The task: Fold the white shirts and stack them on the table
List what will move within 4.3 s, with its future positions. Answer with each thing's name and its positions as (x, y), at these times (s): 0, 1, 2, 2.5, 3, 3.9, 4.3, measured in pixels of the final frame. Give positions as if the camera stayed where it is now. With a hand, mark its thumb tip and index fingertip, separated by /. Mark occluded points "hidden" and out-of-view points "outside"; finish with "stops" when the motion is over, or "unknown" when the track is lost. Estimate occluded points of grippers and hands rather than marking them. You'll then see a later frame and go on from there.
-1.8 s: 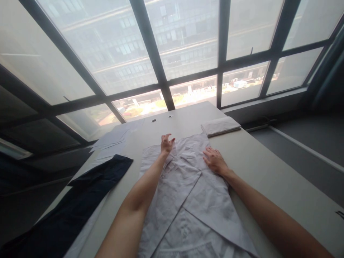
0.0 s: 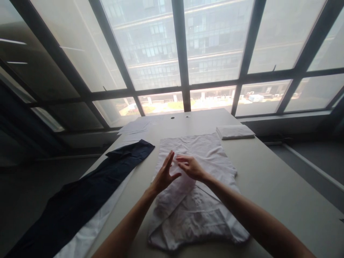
white long-sleeved shirt: (195, 185) (191, 185) (195, 182) (193, 182) (195, 185) (198, 196) (197, 196)
left hand: (178, 171)/(172, 153) (159, 172)/(162, 166) (176, 178)/(176, 170) (176, 177)/(177, 170) (184, 217)/(183, 215) (201, 252)/(205, 218) (187, 171)/(196, 167)
right hand: (180, 162)/(176, 161) (176, 155)/(176, 158) (244, 154)/(251, 147) (253, 166)/(256, 161) (221, 215)/(214, 208) (217, 253)/(204, 221) (202, 180)/(194, 178)

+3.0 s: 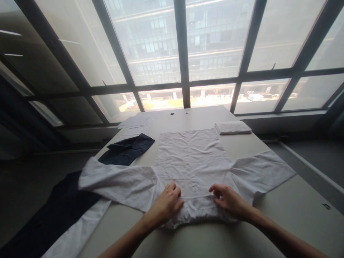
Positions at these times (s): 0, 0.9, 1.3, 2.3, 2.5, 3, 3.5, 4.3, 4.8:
white long-sleeved shirt: (192, 175) (195, 184) (195, 184) (194, 179) (194, 178) (195, 178) (196, 180) stops
left hand: (181, 202)/(181, 200) (196, 230)/(201, 202) (185, 161)/(193, 158) (178, 160)/(185, 156) stops
right hand: (216, 201)/(209, 195) (211, 231)/(200, 205) (199, 168)/(192, 167) (217, 164)/(209, 163) (228, 157)/(223, 153) (228, 157)/(223, 153) (227, 156)/(222, 153) (228, 157)/(223, 153) (223, 161)/(219, 158)

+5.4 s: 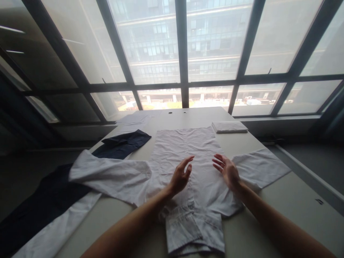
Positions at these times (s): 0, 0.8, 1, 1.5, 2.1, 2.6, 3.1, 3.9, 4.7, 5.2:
left hand: (192, 166)/(194, 159) (172, 180)/(173, 168) (172, 171)/(174, 164) (175, 174)/(182, 175) (171, 191)/(175, 204) (170, 173)/(175, 171) (166, 158)/(170, 156) (188, 156)/(187, 148) stops
right hand: (221, 157)/(217, 154) (201, 179)/(200, 168) (202, 177)/(199, 166) (209, 168)/(201, 169) (209, 167)/(202, 168) (211, 160)/(201, 160) (229, 155)/(221, 151) (216, 154)/(209, 150) (214, 133)/(208, 132) (227, 131)/(219, 129)

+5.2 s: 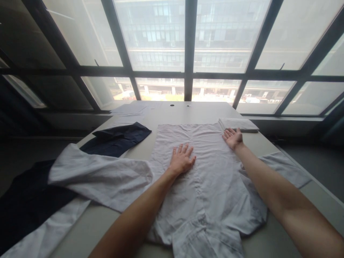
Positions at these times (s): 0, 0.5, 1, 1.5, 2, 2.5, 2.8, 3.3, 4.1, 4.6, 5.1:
left hand: (195, 157)/(193, 147) (195, 157)/(193, 147) (196, 151)/(195, 143) (166, 133)/(171, 133) (184, 131)/(189, 133) (183, 123)/(188, 124) (162, 122)/(167, 122) (191, 141)/(192, 136) stops
right hand: (238, 130)/(229, 128) (209, 134)/(202, 132) (213, 135)/(204, 132) (213, 135)/(204, 133) (211, 135)/(203, 132) (210, 135)/(202, 133) (210, 135)/(202, 133) (211, 135)/(203, 133) (220, 123)/(214, 119) (209, 119)/(204, 119) (206, 122)/(197, 127)

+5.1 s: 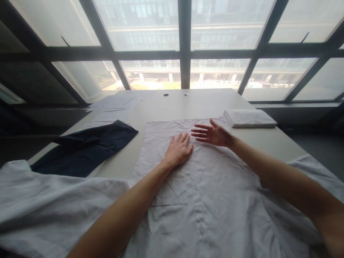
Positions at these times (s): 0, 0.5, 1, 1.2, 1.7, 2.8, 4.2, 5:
white long-sleeved shirt: (197, 195) (197, 195) (197, 195) (197, 195) (197, 195) (197, 195) (197, 195) (190, 190)
right hand: (209, 119)/(197, 125) (232, 115)/(223, 116) (231, 119)/(229, 115) (223, 137)/(220, 132) (226, 183)/(218, 169) (259, 199)/(249, 194) (289, 197)/(275, 192) (322, 186)/(314, 172)

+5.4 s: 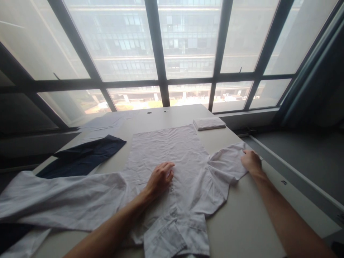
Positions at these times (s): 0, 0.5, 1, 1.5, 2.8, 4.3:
left hand: (171, 172)/(176, 166) (171, 171)/(176, 166) (172, 171)/(176, 166) (172, 171)/(176, 166) (182, 181)/(189, 176) (160, 160)/(159, 152)
right hand: (245, 157)/(242, 152) (232, 147)/(229, 142) (233, 151)/(230, 146) (235, 156)/(235, 153) (217, 155)/(213, 153) (224, 152)/(220, 150)

